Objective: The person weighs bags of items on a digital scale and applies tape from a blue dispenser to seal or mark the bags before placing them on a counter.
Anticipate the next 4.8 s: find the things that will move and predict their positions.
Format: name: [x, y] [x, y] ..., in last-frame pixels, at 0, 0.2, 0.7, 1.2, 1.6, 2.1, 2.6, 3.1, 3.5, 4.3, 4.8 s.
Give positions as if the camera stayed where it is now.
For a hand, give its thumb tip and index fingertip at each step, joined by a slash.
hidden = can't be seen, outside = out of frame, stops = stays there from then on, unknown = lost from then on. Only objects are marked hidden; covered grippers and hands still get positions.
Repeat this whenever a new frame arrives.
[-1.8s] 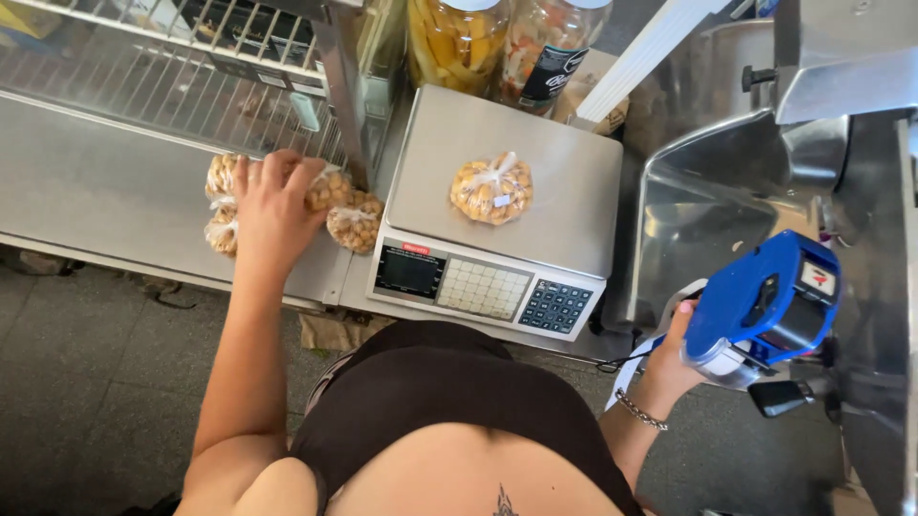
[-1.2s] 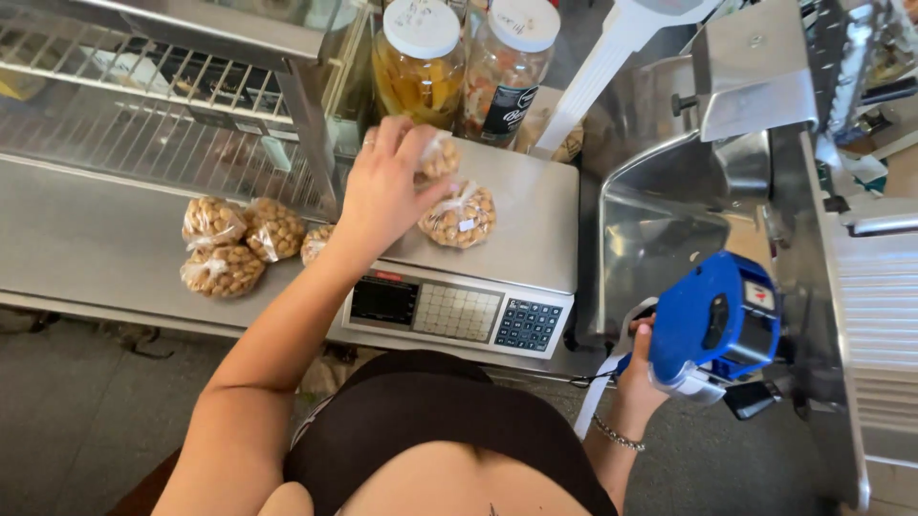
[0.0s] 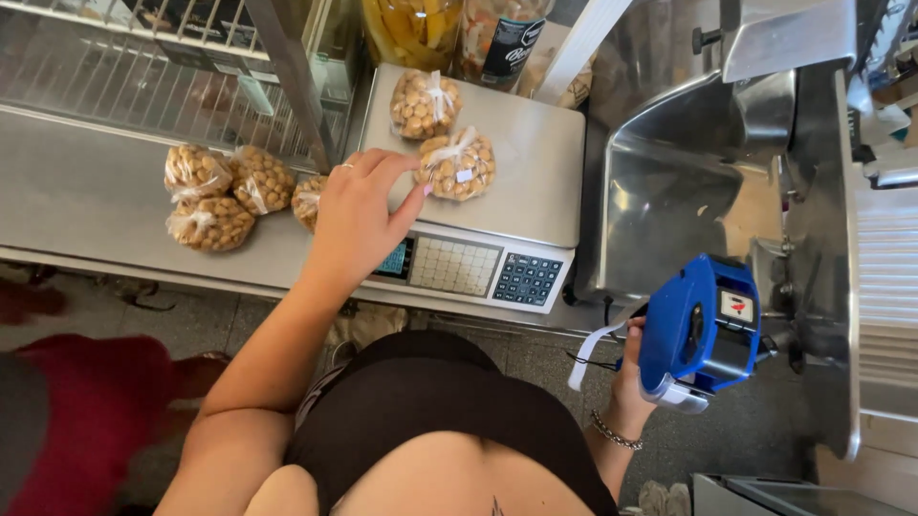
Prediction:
blue label gun: [700, 331] [703, 341] [700, 350] [699, 356] [697, 356] [697, 353] [697, 359] [693, 353] [686, 334] [612, 299] [496, 260]
knotted bag of nuts: [456, 166] [456, 166] [456, 166] [456, 166] [456, 166] [456, 166] [456, 166] [475, 191] [210, 217] [49, 175] [49, 175]
left hand: [422, 186]/[418, 169] [411, 193]/[407, 177] [415, 209]/[409, 190] [420, 195]/[384, 119] [423, 182]/[331, 106] [360, 240]/[291, 141] [399, 215]/[342, 123] [483, 219]/[481, 174] [206, 233]/[189, 201] [193, 215]/[140, 189] [391, 272]/[375, 210]
right hand: [634, 324]/[639, 327] [632, 332]/[646, 331] [633, 343]/[637, 345] [630, 352]/[640, 348] [630, 352]/[639, 349] [627, 351]/[651, 343] [629, 352]/[652, 348] [623, 348]/[650, 342] [609, 334]/[633, 329] [540, 312]/[546, 312] [450, 321]/[464, 305]

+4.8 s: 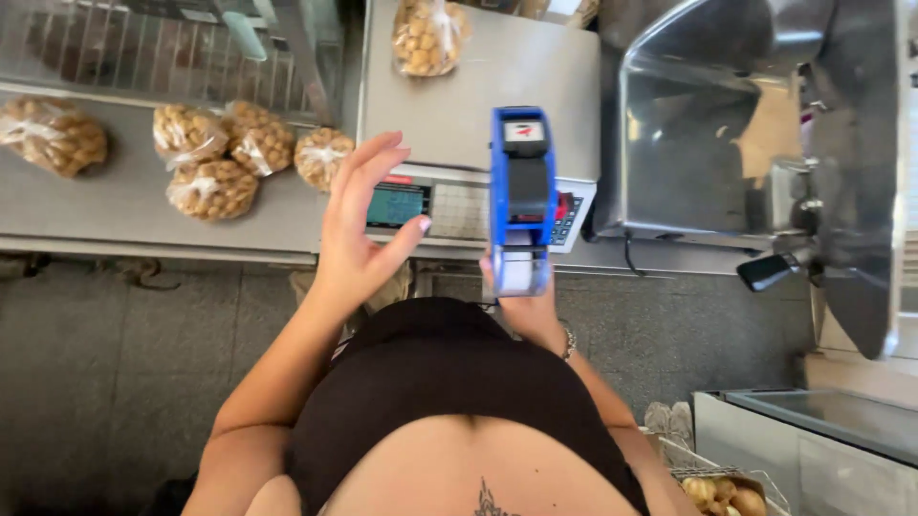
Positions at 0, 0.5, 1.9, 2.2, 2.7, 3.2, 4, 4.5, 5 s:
blue label gun: [522, 198] [573, 195] [597, 204] [632, 220] [622, 242] [647, 255] [642, 231] [585, 234] [539, 214]
left hand: [430, 215]/[409, 148] [392, 113]/[405, 58] [452, 65]/[472, 48] [550, 226]/[571, 152] [468, 186]/[574, 117] [403, 247]/[535, 215] [334, 338]/[321, 342] [349, 350]/[348, 357] [405, 288]/[414, 288]
right hand: [479, 264]/[493, 247] [519, 257]/[513, 230] [560, 275]/[526, 267] [604, 303]/[558, 293] [602, 317]/[549, 312] [602, 337]/[565, 310] [621, 306]/[577, 298] [560, 324]/[506, 305] [501, 288]/[496, 265]

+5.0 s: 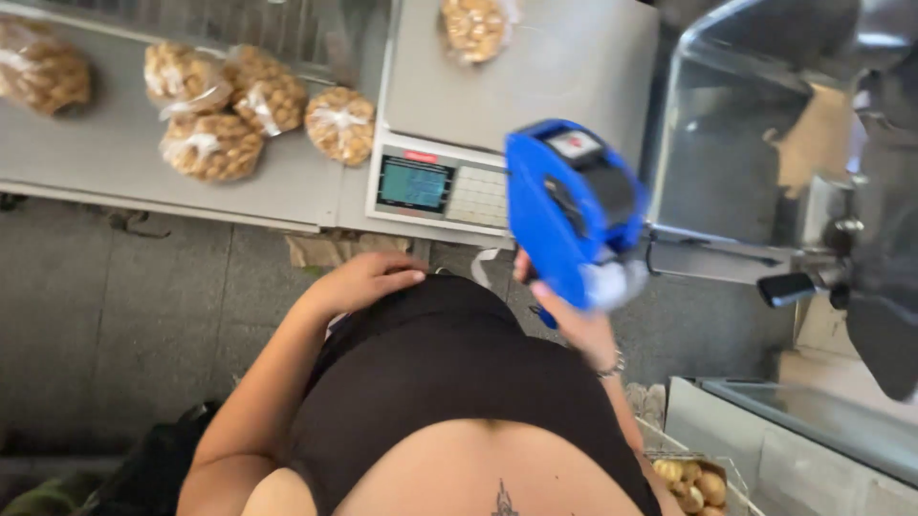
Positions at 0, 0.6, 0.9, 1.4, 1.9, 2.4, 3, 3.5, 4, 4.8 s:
blue label gun: [574, 212] [581, 250] [586, 243] [570, 243] [570, 251] [572, 252] [579, 229] [658, 228] [603, 143] [653, 217]
knotted bag of nuts: [476, 27] [476, 27] [476, 27] [476, 27] [476, 27] [476, 27] [476, 27] [476, 27] [483, 75] [492, 70]
left hand: [420, 272]/[426, 271] [563, 336]/[552, 172] [549, 341]/[540, 172] [531, 349]/[520, 176] [526, 357]/[520, 184] [533, 358]/[525, 184] [553, 353]/[532, 165] [514, 78]/[565, 63] [469, 74]/[488, 42] [504, 113]/[532, 67]
right hand: [524, 287]/[521, 261] [578, 326]/[569, 293] [653, 268]/[627, 231] [634, 257]/[614, 235] [628, 261]/[618, 243] [625, 276]/[647, 230] [602, 284]/[604, 241] [575, 269]/[571, 257] [550, 212]/[546, 237] [619, 273]/[602, 284]

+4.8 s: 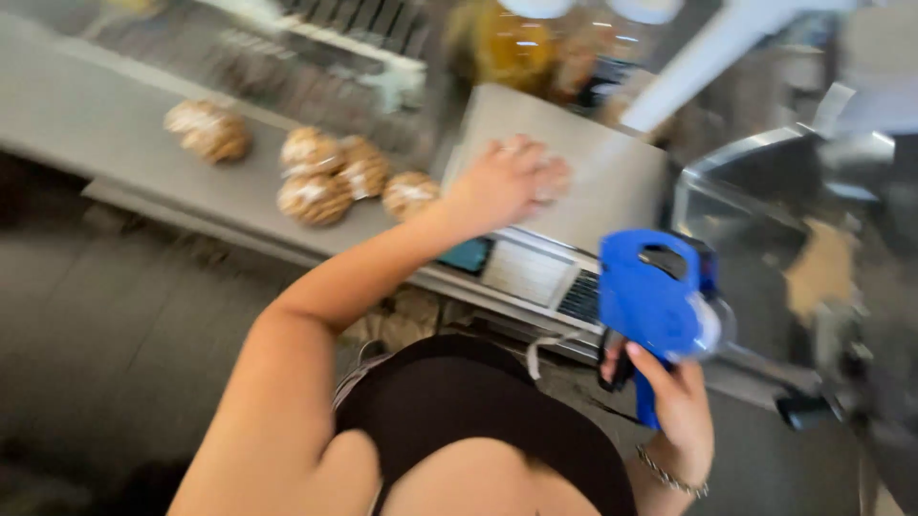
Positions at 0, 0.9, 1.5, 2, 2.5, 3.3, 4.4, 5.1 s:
blue label gun: [658, 298] [668, 328] [670, 352] [682, 360] [645, 328] [657, 310] [569, 275] [561, 304]
knotted bag of nuts: [535, 175] [542, 172] [542, 172] [527, 211] [212, 161] [270, 169] stops
knotted bag of nuts: [314, 198] [327, 209] [623, 168] [605, 174] stops
left hand: [541, 208]/[565, 178] [343, 224]/[304, 192] [622, 198]/[627, 149] [504, 230]/[526, 201] [242, 185]/[195, 135] [438, 217]/[447, 218] [570, 303]/[565, 194] [569, 308]/[571, 234]
right hand: [628, 344]/[613, 355] [635, 370]/[627, 364] [640, 396]/[631, 394] [652, 399]/[639, 403] [624, 375]/[616, 371] [610, 352]/[585, 341] [528, 354]/[537, 328] [616, 301]/[597, 303]

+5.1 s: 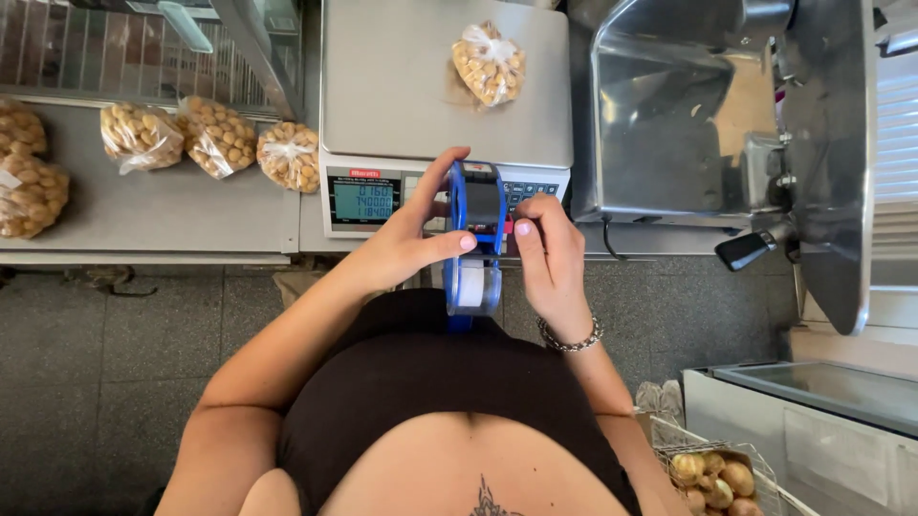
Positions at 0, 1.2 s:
blue label gun: [475, 236] [601, 232]
left hand: [479, 243]/[468, 150] [554, 150]/[551, 95]
right hand: [531, 216]/[514, 222] [521, 267]/[542, 246]

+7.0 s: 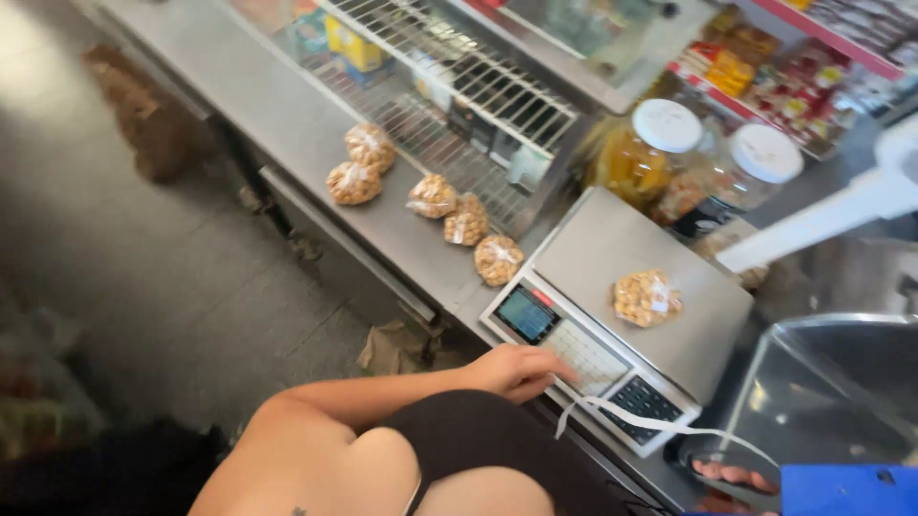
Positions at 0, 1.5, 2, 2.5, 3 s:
blue label gun: [849, 490] outside outside outside outside
knotted bag of nuts: [432, 196] [432, 196] [432, 196] [427, 196] [421, 231]
left hand: [543, 375]/[579, 381] [622, 439]/[646, 429] [613, 452]/[643, 440] [456, 235]/[474, 207] [424, 248]/[422, 214]
right hand: outside/[756, 483] outside outside outside/[690, 499] [676, 496]/[669, 471]

